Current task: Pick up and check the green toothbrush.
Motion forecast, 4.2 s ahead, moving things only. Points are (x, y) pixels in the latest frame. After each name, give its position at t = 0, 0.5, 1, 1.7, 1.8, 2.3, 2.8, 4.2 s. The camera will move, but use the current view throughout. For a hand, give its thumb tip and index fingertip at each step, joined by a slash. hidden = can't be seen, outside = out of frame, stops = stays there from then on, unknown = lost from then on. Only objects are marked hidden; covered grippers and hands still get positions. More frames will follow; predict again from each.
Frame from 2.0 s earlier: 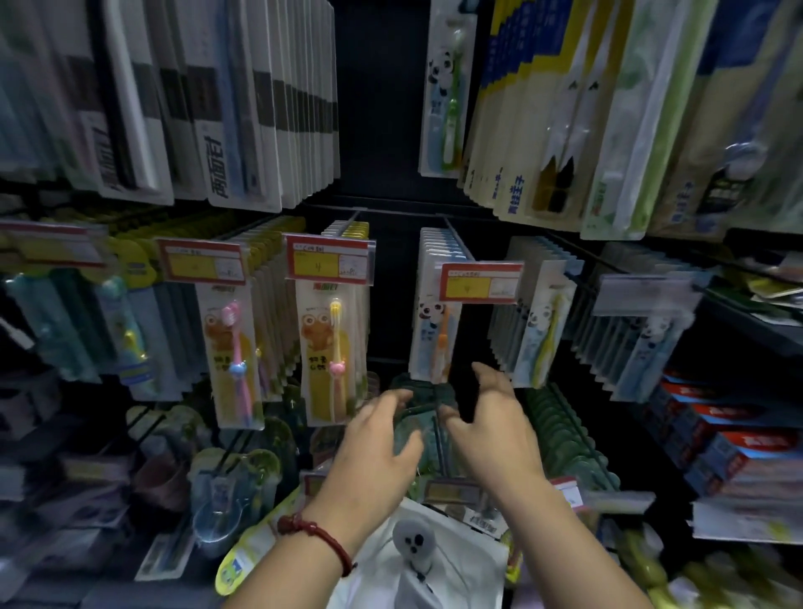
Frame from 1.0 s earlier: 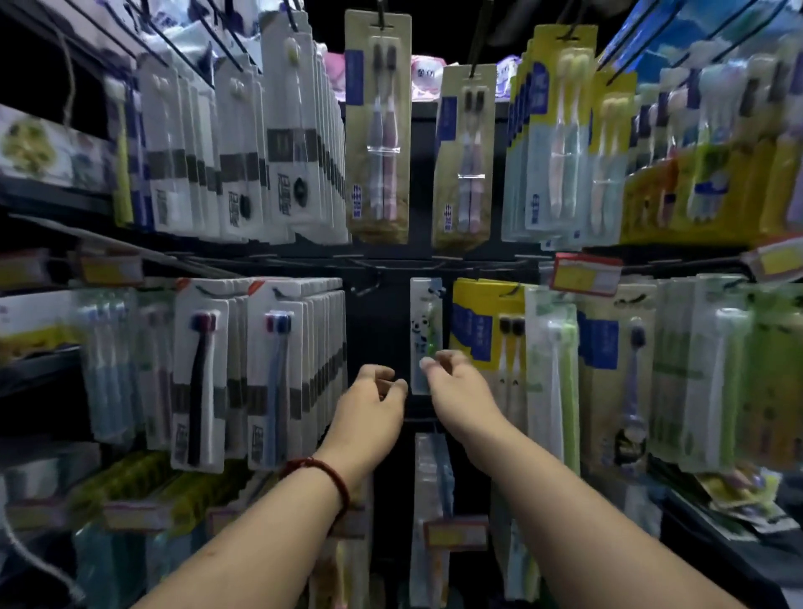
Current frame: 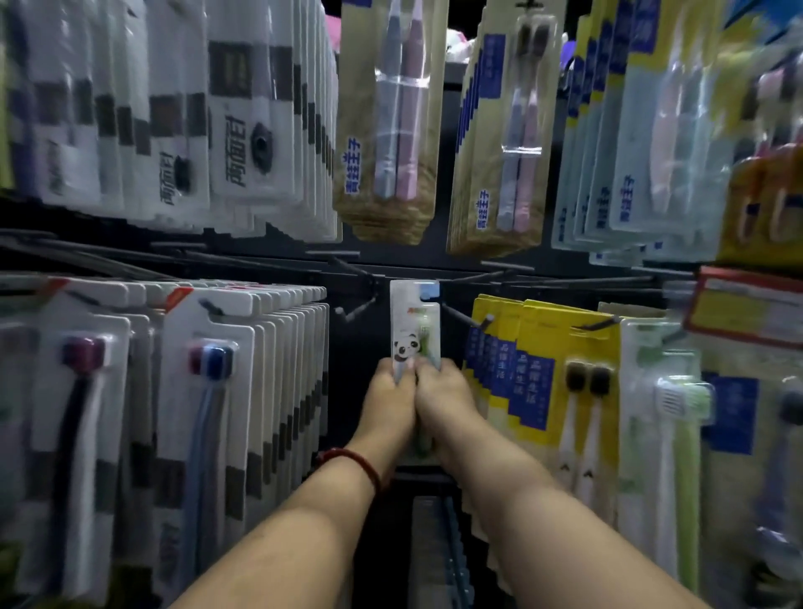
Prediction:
green toothbrush in panda pack: (417, 357) (427, 530) outside outside outside outside outside outside
yellow toothbrush in panda pack: hidden (376, 501) outside outside outside outside outside outside
left hand: (412, 360)/(417, 366) (433, 528)/(433, 492) outside outside outside outside outside outside
right hand: (419, 356)/(416, 365) (423, 489)/(405, 518) outside outside outside outside outside outside

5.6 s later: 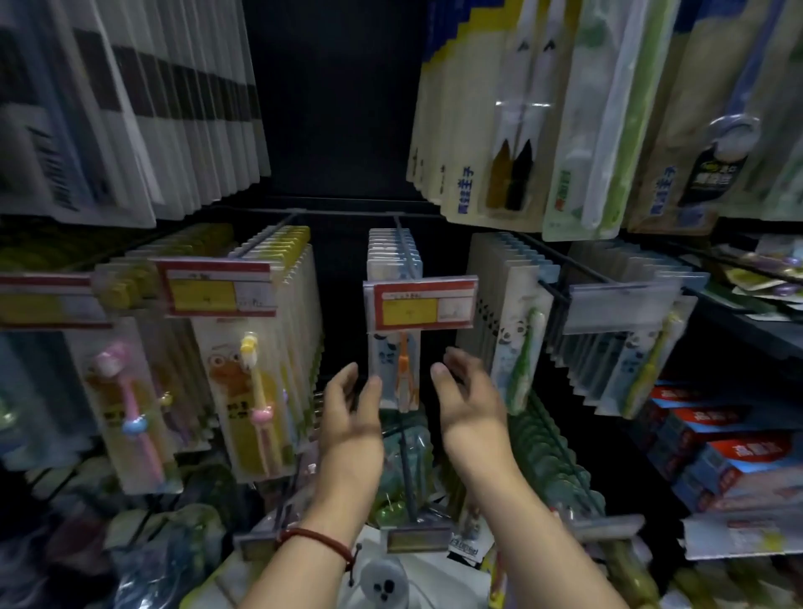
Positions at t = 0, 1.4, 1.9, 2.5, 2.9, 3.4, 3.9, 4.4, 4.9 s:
left hand: (373, 373)/(358, 354) (361, 332)/(374, 332) (380, 396)/(358, 369) (485, 384)/(483, 361) (478, 327)/(468, 304) (477, 332)/(485, 332) (475, 340)/(465, 332) (553, 435)/(534, 421) (649, 377)/(599, 340)
right hand: (437, 363)/(444, 345) (413, 337)/(397, 330) (423, 374)/(439, 347) (554, 346)/(553, 343) (562, 314)/(544, 304) (538, 318)/(512, 319) (550, 332)/(535, 322) (647, 387)/(651, 367) (672, 350)/(679, 339)

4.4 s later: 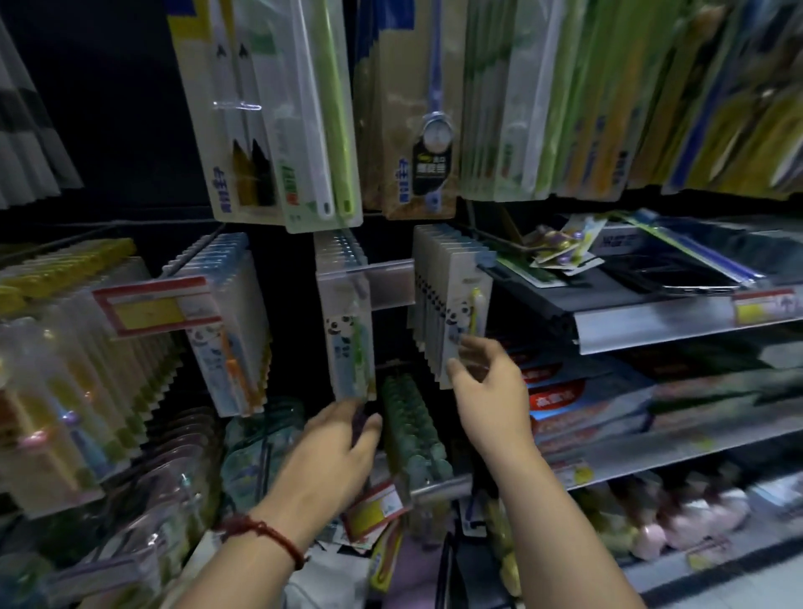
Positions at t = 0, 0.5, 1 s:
left hand: (377, 413)/(370, 404) (454, 348)/(425, 320) (450, 316)/(439, 293)
right hand: (451, 356)/(459, 338) (481, 322)/(495, 311) (463, 306)/(471, 291)

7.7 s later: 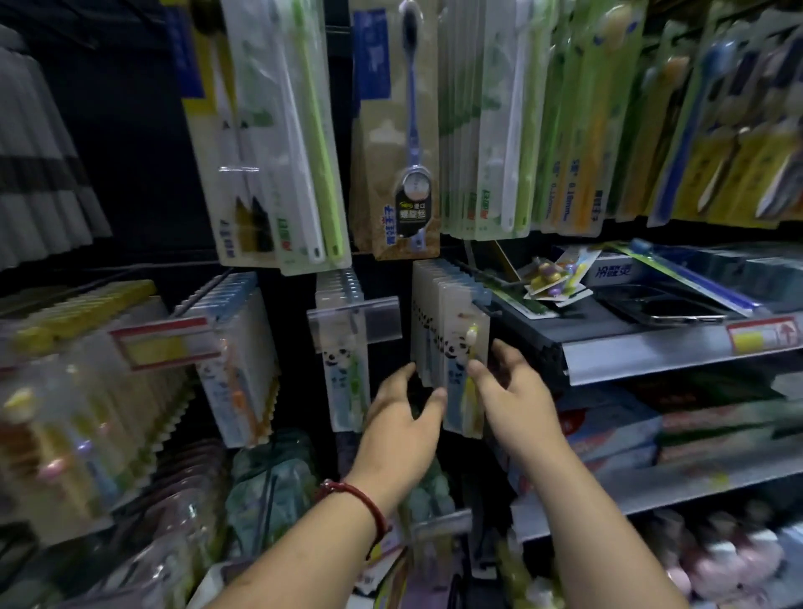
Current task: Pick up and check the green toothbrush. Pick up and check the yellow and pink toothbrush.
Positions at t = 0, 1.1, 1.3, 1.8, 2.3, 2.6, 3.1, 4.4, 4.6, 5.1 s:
yellow and pink toothbrush in frog pack: (44, 452) (44, 452) (44, 452) (44, 452) (30, 442) (15, 445) (28, 446) (31, 488) (27, 493) (44, 498)
left hand: (442, 383)/(413, 358) outside outside outside outside/(11, 386) (0, 410)/(1, 391) (22, 430)/(43, 414) (6, 423)/(10, 404) (1, 425)/outside outside
right hand: (472, 356)/(495, 336) (24, 514)/(98, 439) (42, 473)/(98, 423) (107, 383)/(122, 368) (68, 388)/(94, 368) (45, 401)/(47, 364) (16, 425)/(72, 370) (64, 434)/(88, 390) (61, 438)/(83, 393) (85, 419)/(63, 420)

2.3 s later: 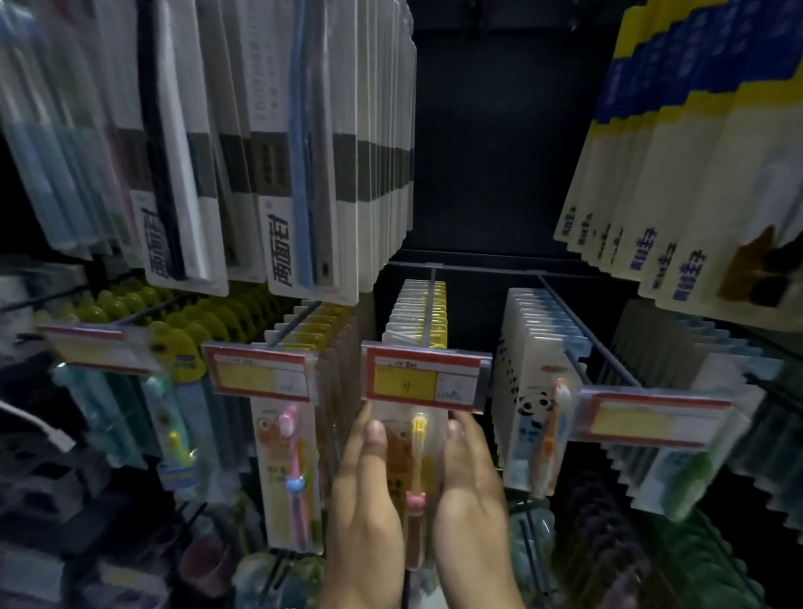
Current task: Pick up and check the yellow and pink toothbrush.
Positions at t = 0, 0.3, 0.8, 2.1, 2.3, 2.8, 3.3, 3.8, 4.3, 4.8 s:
yellow and pink toothbrush in frog pack: (408, 467) (413, 476) (409, 472) (414, 522) (412, 527) (456, 553) outside (282, 540) (279, 503) (278, 500)
left hand: (364, 415)/(387, 397) (386, 424)/(398, 409) (393, 447)/(392, 425) (387, 439)/(388, 418) (386, 441)/(370, 402) (381, 453)/(366, 408) (364, 528)/(384, 523) (264, 488)/(281, 491) (260, 443)/(274, 439) (262, 434)/(271, 431)
right hand: (461, 423)/(440, 387) (456, 440)/(449, 393) (445, 468)/(456, 399) (439, 468)/(449, 417) (437, 472)/(445, 420) (477, 464)/(453, 458) (418, 485)/(388, 507) (313, 488)/(305, 471) (309, 450)/(302, 442) (314, 435)/(307, 429)

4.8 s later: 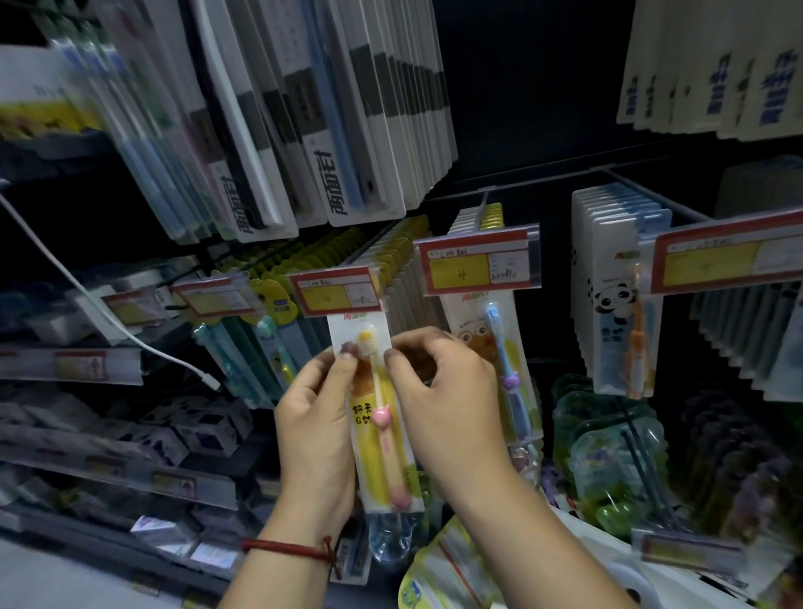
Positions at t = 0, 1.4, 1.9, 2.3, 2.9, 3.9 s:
yellow and pink toothbrush in frog pack: (374, 402) (359, 385) stops
left hand: (351, 353)/(358, 350) (334, 418)/(316, 391) (266, 432)/(257, 410) (243, 364)/(251, 345) (265, 341)/(281, 328) (255, 372)/(277, 357)
right hand: (393, 345)/(386, 342) (389, 402)/(398, 344) (279, 459)/(284, 404) (281, 375)/(321, 345) (316, 348)/(334, 340) (310, 382)/(342, 357)

